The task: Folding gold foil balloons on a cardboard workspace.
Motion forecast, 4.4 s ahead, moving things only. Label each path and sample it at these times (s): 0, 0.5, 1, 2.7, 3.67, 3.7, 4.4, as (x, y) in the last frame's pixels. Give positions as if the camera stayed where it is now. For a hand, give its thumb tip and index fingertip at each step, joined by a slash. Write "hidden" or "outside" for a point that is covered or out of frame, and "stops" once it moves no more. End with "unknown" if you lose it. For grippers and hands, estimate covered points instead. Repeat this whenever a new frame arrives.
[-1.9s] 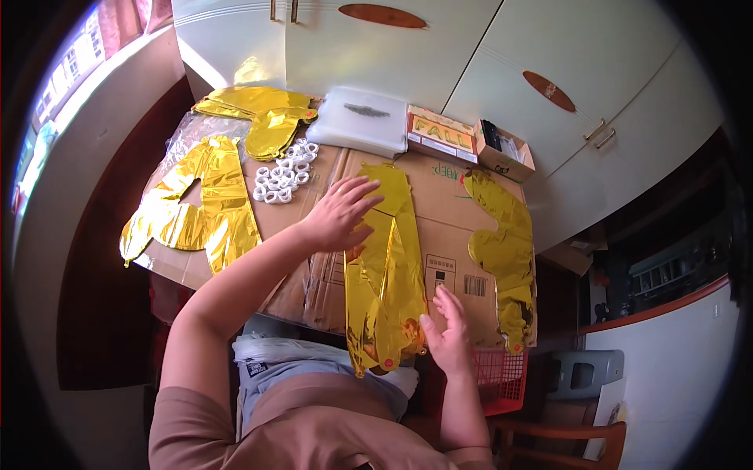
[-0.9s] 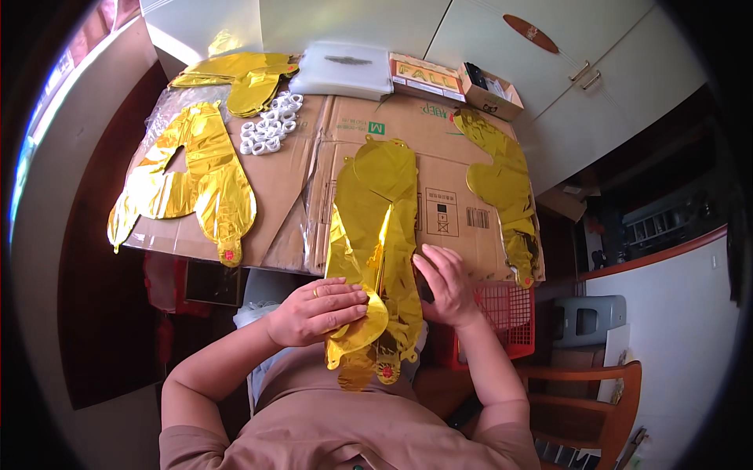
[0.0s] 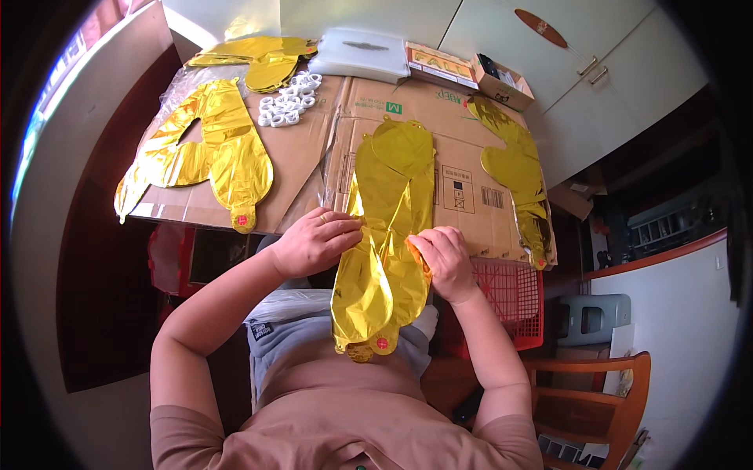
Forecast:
stack of gold foil balloons: (387, 235) (388, 225) (404, 181) (398, 179) (391, 179) stops
left hand: (345, 248)/(361, 234) (348, 233)/(359, 219) (366, 202)/(354, 204) (376, 227)/(396, 201) (361, 202)/(374, 176) (361, 202)/(374, 176) (371, 225)/(389, 184)
right hand: (420, 251)/(415, 238) (418, 245)/(416, 235) (419, 220)/(422, 229) (431, 222)/(443, 195) (408, 220)/(421, 181) (411, 219)/(424, 180) (429, 192)/(436, 194)

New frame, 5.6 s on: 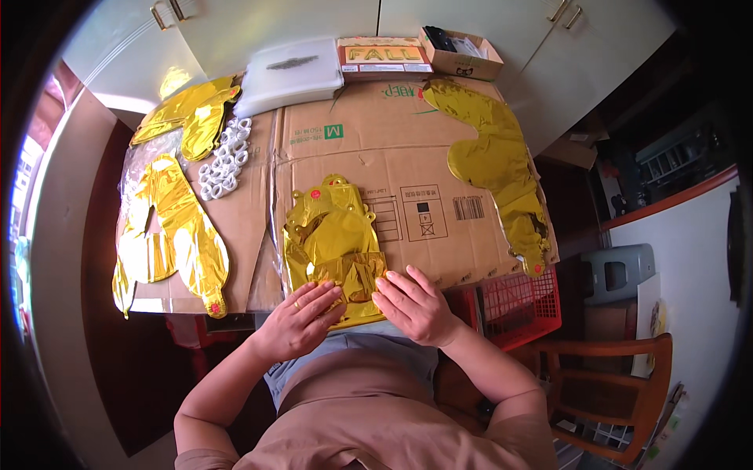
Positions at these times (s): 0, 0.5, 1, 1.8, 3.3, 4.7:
stack of gold foil balloons: (335, 250) (344, 286) (339, 292) (337, 260) (338, 278) (341, 310)
left hand: (326, 326)/(343, 304) (307, 316)/(312, 305) (304, 316)/(308, 309) (297, 294)/(291, 292) (300, 306)/(297, 298) (298, 335)/(301, 325)
right hand: (386, 312)/(379, 293) (403, 306)/(392, 293) (390, 298)/(381, 286) (380, 285)/(385, 273) (389, 298)/(384, 283) (393, 311)/(390, 313)

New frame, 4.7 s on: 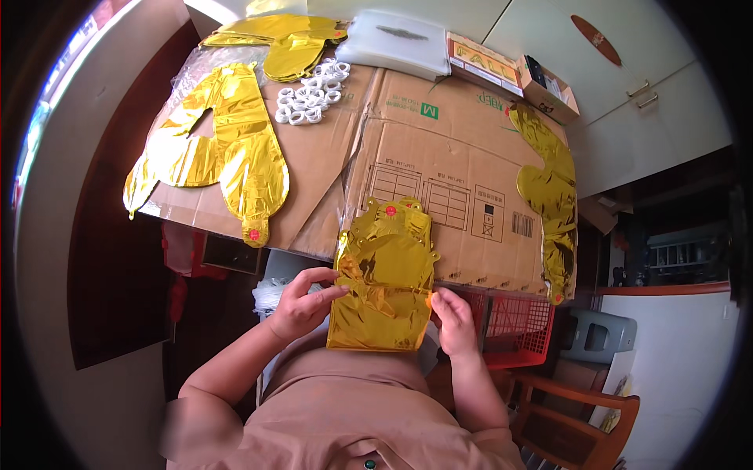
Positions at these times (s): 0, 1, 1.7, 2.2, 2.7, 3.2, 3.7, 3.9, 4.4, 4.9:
stack of gold foil balloons: (382, 278) (379, 286) (370, 280) (380, 278) (384, 278) (385, 282) (374, 353) (380, 356) (374, 366) (378, 370)
left hand: (328, 292)/(342, 282) (336, 294)/(337, 300) (332, 304)/(347, 282) (350, 306)/(356, 289) (351, 310)/(362, 294) (351, 317)/(360, 305) (358, 332)/(362, 316) (358, 340)/(363, 327) (348, 351)/(345, 341) (350, 341)/(347, 330)
right hand: (430, 295)/(424, 297) (410, 300)/(406, 304) (411, 305)/(404, 292) (400, 312)/(392, 301) (404, 306)/(394, 294) (405, 330)/(400, 319) (413, 325)/(413, 318) (414, 329)/(415, 325) (405, 339)/(406, 335) (407, 336)/(411, 326)

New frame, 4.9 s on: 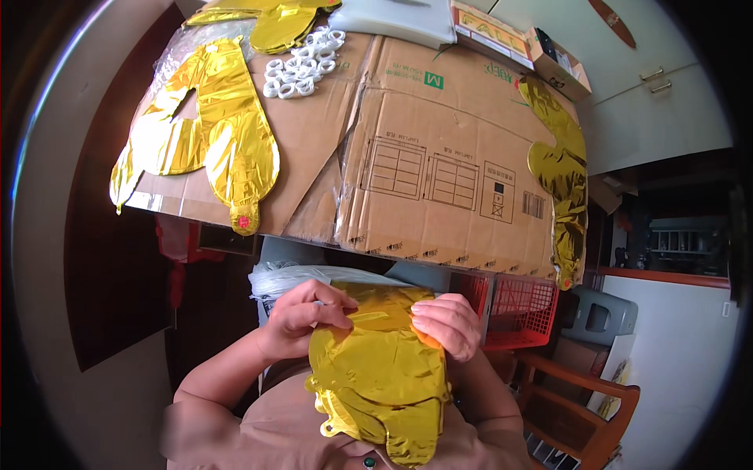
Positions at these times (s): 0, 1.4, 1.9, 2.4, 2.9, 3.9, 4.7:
stack of gold foil balloons: (381, 364) (394, 252) (394, 250) (390, 304) (383, 297) (391, 287) (399, 287)
left hand: (351, 334)/(347, 323) (358, 265)/(369, 259) (359, 269)/(369, 260) (365, 283)/(367, 272) (354, 288)/(358, 276) (337, 264)/(357, 263) (322, 258)/(335, 255)
right hand: (412, 325)/(416, 316) (430, 272)/(418, 272) (422, 278)/(412, 273) (440, 295)/(430, 278) (423, 286)/(418, 274) (434, 279)/(434, 271) (451, 269)/(451, 252)

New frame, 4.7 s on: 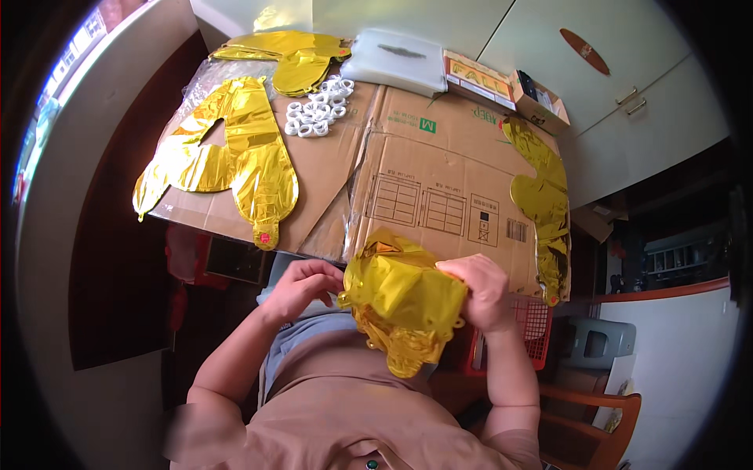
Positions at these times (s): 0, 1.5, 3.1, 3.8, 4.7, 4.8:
stack of gold foil balloons: (400, 300) (395, 285) (389, 298) (392, 304) (388, 335) (386, 333)
left hand: (333, 276)/(343, 274) (363, 293)/(376, 294) (363, 296)/(374, 296) (355, 298)/(371, 293) (355, 306)/(364, 303) (352, 305)/(361, 301)
right hand: (445, 281)/(444, 266) (430, 310)/(431, 316) (416, 305)/(407, 310) (423, 308)/(413, 307) (432, 321)/(417, 305) (438, 323)/(415, 284)

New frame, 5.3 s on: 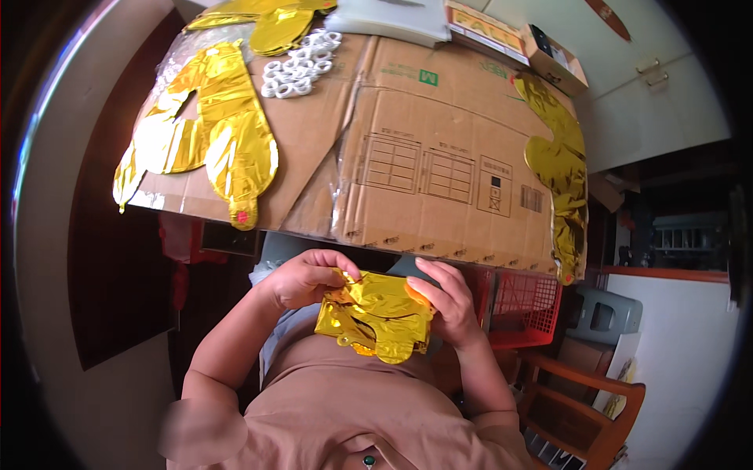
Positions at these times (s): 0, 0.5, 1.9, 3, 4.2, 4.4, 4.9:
stack of gold foil balloons: (376, 315) (393, 278) (378, 289) (383, 315) (383, 333) (382, 331) (376, 328)
left hand: (341, 283)/(357, 273) (326, 276)/(361, 262) (361, 278)/(370, 274) (360, 322)/(369, 313) (351, 331)/(379, 314) stops
right hand: (419, 297)/(412, 278) (413, 302)/(412, 290) (400, 308)/(392, 295) (412, 318)/(404, 291) (403, 343)/(406, 316) (403, 343)/(404, 314) (407, 336)/(410, 321)

